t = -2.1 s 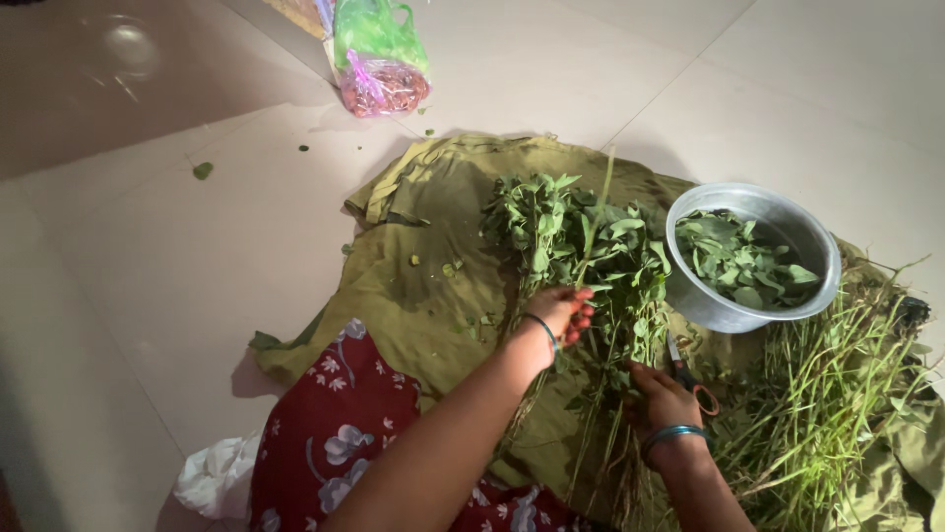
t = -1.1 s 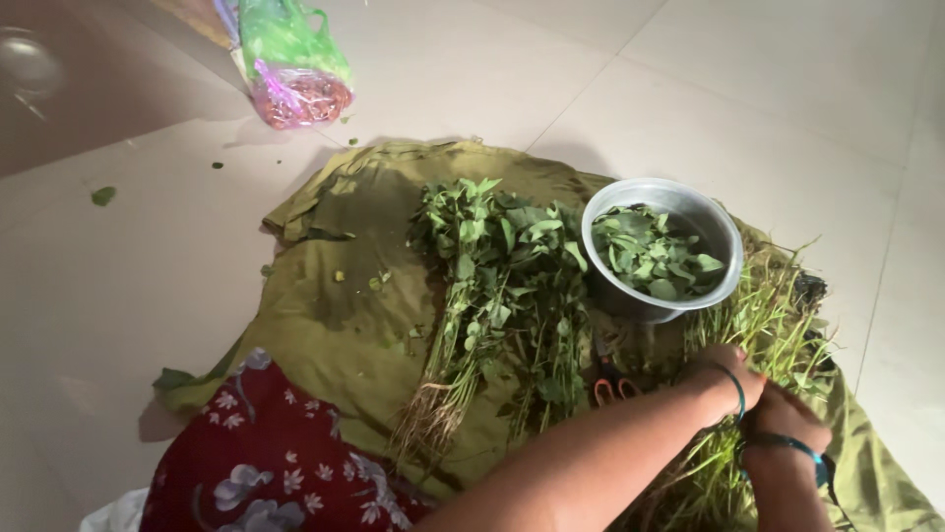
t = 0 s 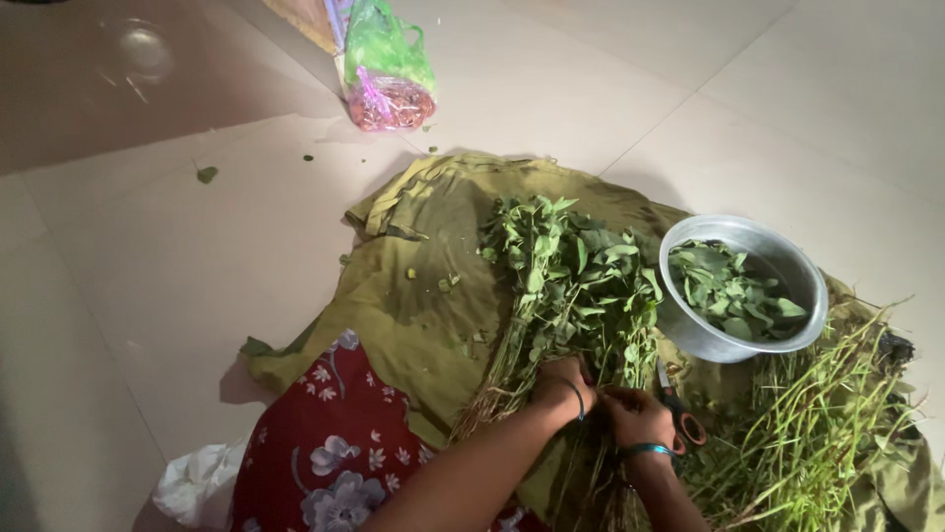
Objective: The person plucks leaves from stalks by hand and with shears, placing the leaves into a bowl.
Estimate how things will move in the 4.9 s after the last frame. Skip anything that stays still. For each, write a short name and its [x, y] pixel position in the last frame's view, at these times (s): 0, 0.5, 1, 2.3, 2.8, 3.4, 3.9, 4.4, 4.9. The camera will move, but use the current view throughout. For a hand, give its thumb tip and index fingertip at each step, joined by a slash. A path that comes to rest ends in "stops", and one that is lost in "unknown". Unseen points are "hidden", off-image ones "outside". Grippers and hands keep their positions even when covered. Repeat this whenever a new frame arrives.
thin leafy stalk with root tip: hidden [610, 371] [603, 318] [616, 322] [628, 326] [624, 331] [629, 332] [618, 329] [615, 314]
left hand: [589, 392]/[586, 384] [607, 351]/[624, 353] [615, 321]/[608, 318] [612, 358]/[608, 349] [624, 347]/[621, 352] [623, 345]/[615, 344] [622, 345]/[616, 344] [615, 334]/[618, 339] [614, 324]/[620, 326]
right hand: [607, 397]/[615, 393] [612, 387]/[625, 369] [658, 352]/[649, 346] [632, 347]/[634, 340] [625, 352]/[632, 345] [619, 361]/[634, 346] [635, 355]/[639, 351] [649, 360]/[641, 353] [624, 369]/[620, 362]

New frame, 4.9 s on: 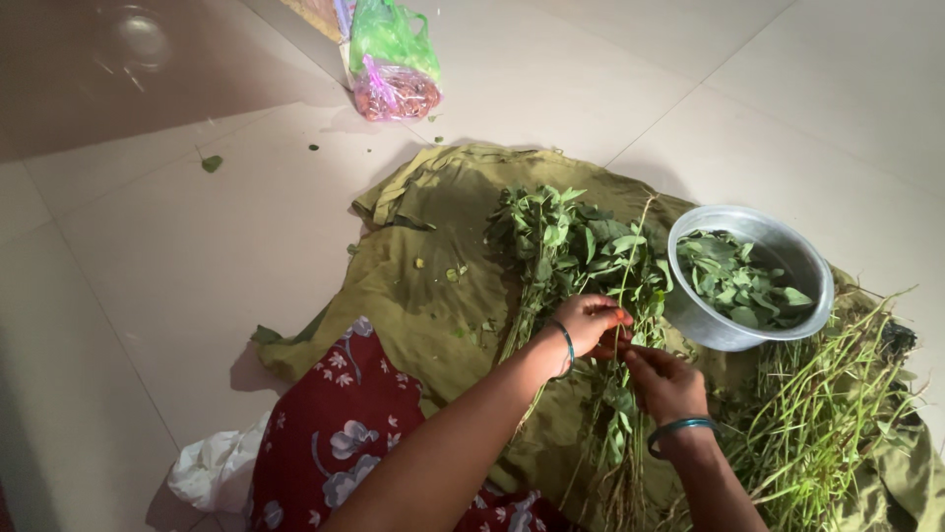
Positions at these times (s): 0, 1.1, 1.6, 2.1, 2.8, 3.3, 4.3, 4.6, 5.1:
thin leafy stalk with root tip: [620, 303] [602, 289] [684, 339] [686, 342] [636, 318] [630, 306] [613, 313] [627, 325] [626, 322]
left hand: [620, 313]/[625, 315] [598, 302]/[607, 306] [641, 351]/[641, 344] [637, 339]/[640, 344] [643, 373]/[634, 361] [629, 353]/[620, 344] [622, 348]/[621, 341] [636, 371]/[631, 360] [629, 368]/[630, 359]
right hand: [630, 357]/[626, 351] [637, 366]/[629, 363] [650, 360]/[640, 356] [654, 360]/[644, 362] [687, 382]/[678, 368] [627, 368]/[623, 367] [612, 387]/[603, 386] [631, 381]/[624, 380] [632, 380]/[628, 378]

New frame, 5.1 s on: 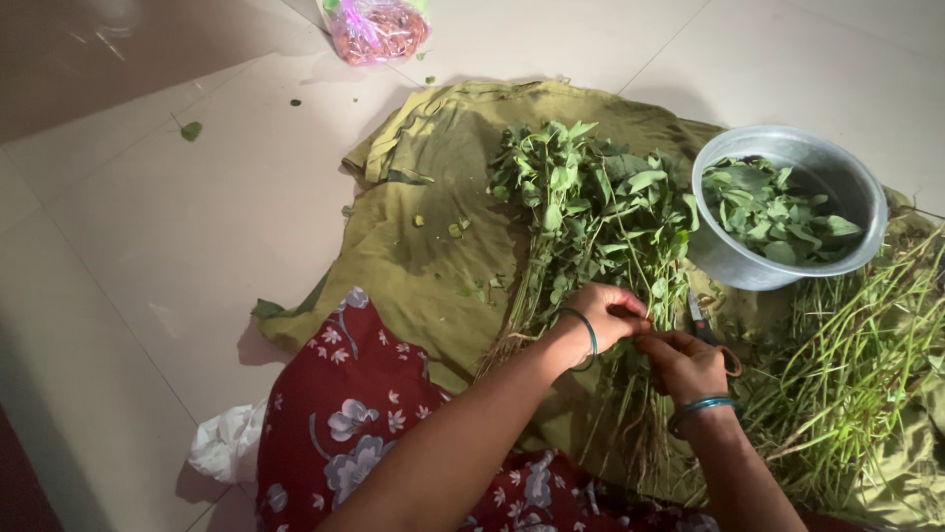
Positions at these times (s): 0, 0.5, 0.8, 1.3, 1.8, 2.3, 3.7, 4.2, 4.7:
thin leafy stalk with root tip: [638, 278] [635, 266] [631, 264] [604, 258] stops
handful of plucked green leaves: hidden hidden [642, 354] [654, 352] [661, 356] hidden [669, 366] [674, 367] [664, 363]
left hand: [643, 328]/[645, 317] [645, 334]/[648, 324] [647, 328]/[649, 317] [630, 331]/[624, 320] [644, 327]/[641, 313] [646, 326]/[642, 315] [617, 322]/[615, 311] [656, 349]/[644, 344] [635, 328]/[635, 324]
right hand: [646, 341]/[642, 338] [657, 337]/[648, 336] [659, 339]/[652, 334] [678, 342]/[668, 328] [668, 333]/[664, 319] [655, 336]/[647, 331] [668, 333]/[659, 320] [671, 331]/[665, 316] [667, 337]/[663, 324]

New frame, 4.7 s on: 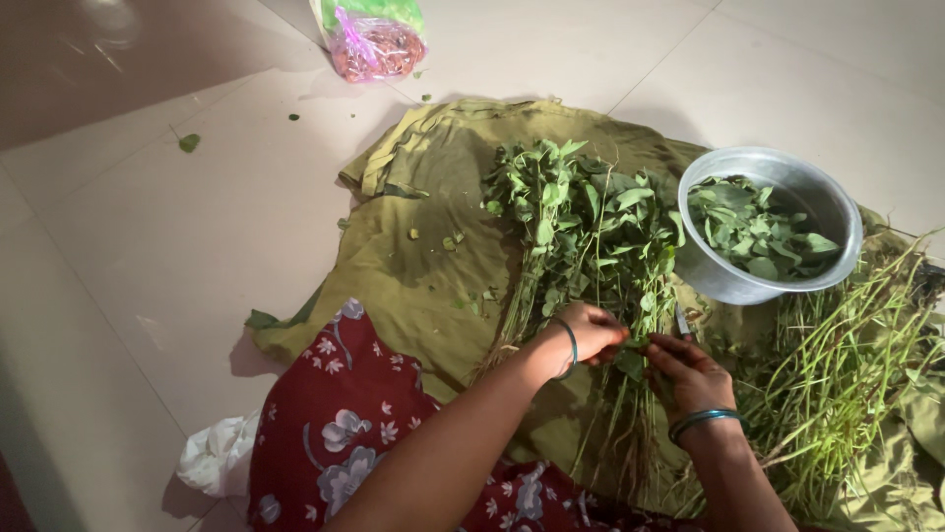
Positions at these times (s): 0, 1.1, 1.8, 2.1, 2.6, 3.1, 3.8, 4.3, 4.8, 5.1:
long leafy stalk with pale root: hidden hidden hidden hidden hidden hidden [643, 323] [657, 316] [755, 304] [766, 180]
handful of plucked green leaves: [656, 375] hidden hidden hidden [749, 232] hidden hidden hidden hidden hidden
left hand: [627, 340]/[627, 337] [635, 294]/[641, 312] [793, 176]/[771, 212] [785, 170]/[749, 206] [753, 179]/[740, 206] [623, 308]/[626, 305] [599, 394]/[614, 371] [643, 360]/[653, 331] [634, 406]/[648, 357] [641, 401]/[649, 355]
right hand: [658, 350]/[655, 337] [650, 338]/[651, 329] [767, 215]/[771, 220] [764, 213]/[758, 218] [761, 207]/[771, 202] [644, 331]/[650, 330] [655, 336]/[656, 336] [678, 319]/[675, 322] [742, 263]/[737, 266] [763, 255]/[763, 250]

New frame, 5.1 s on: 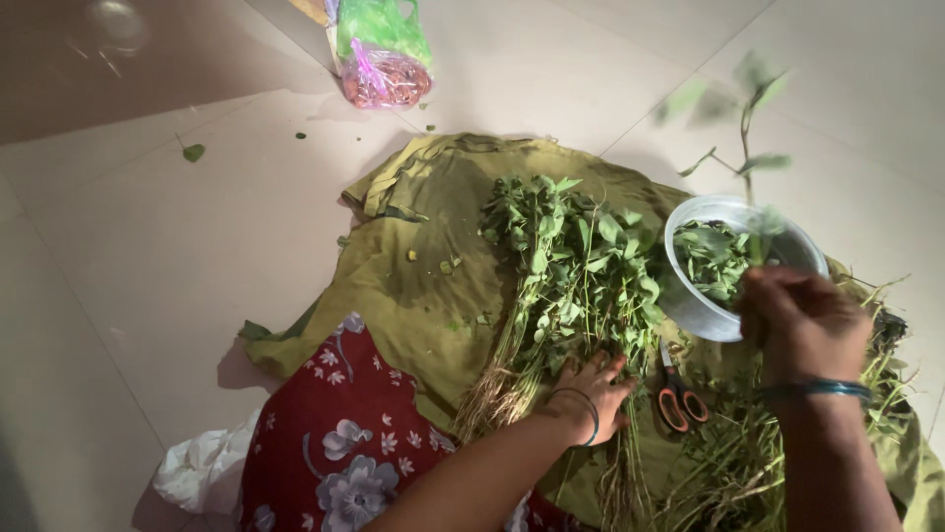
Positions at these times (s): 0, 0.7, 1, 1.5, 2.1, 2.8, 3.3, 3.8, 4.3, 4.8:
long leafy stalk with pale root: [753, 222] [652, 322] [661, 285] [621, 258] [618, 326] [627, 329] [651, 336] [629, 354] [623, 325] [631, 322]
left hand: [628, 422]/[635, 378] [606, 306]/[630, 299] [590, 221]/[593, 219] [605, 289]/[613, 293] [614, 318]/[618, 325] [605, 343]/[619, 340] [612, 344]/[632, 343] [620, 364]/[630, 355] [625, 366]/[620, 357] [624, 369]/[621, 360]
right hand: [749, 288]/[749, 283] [657, 366]/[661, 357] [662, 383]/[668, 374] [679, 363]/[668, 361] [625, 374]/[621, 368] [624, 377]/[621, 380] [618, 376]/[623, 382] [647, 364]/[637, 363] [636, 375]/[628, 373] [638, 372]/[628, 373]

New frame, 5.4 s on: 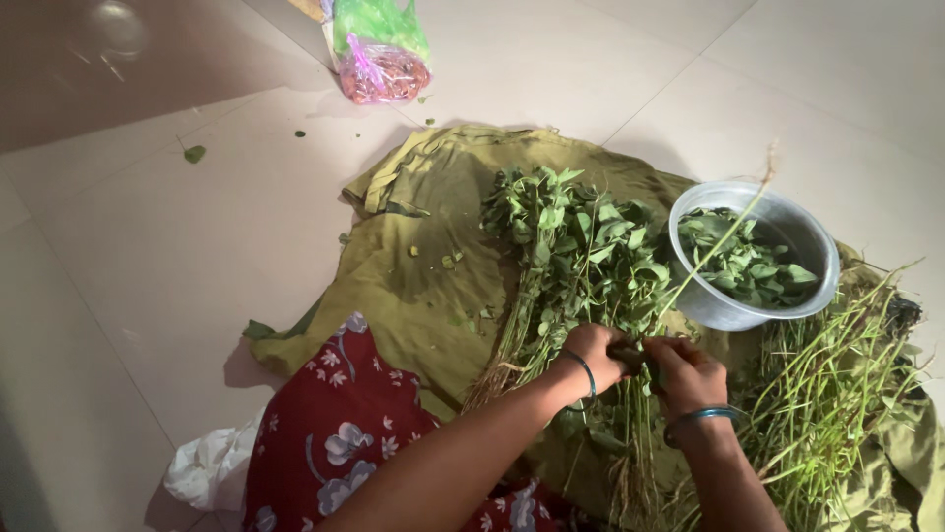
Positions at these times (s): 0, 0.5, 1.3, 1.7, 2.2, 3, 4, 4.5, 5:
long leafy stalk with pale root: [661, 316] [640, 314] [645, 314] [643, 311] [652, 307] [644, 310] [607, 298] [600, 328] [601, 283]
left hand: [628, 367]/[632, 352] [633, 334]/[633, 336] [638, 351]/[636, 349] [634, 349]/[635, 348] [623, 342]/[623, 331] [639, 326]/[635, 327] [602, 289]/[613, 293] [599, 284]/[609, 289] [613, 296]/[613, 294]
right hand: [655, 342]/[648, 341] [631, 361]/[625, 354] [651, 359]/[639, 358] [651, 364]/[644, 365] [667, 349]/[654, 336] [635, 339]/[633, 331] [628, 366]/[613, 354] [609, 361]/[600, 357] [617, 374]/[610, 369]

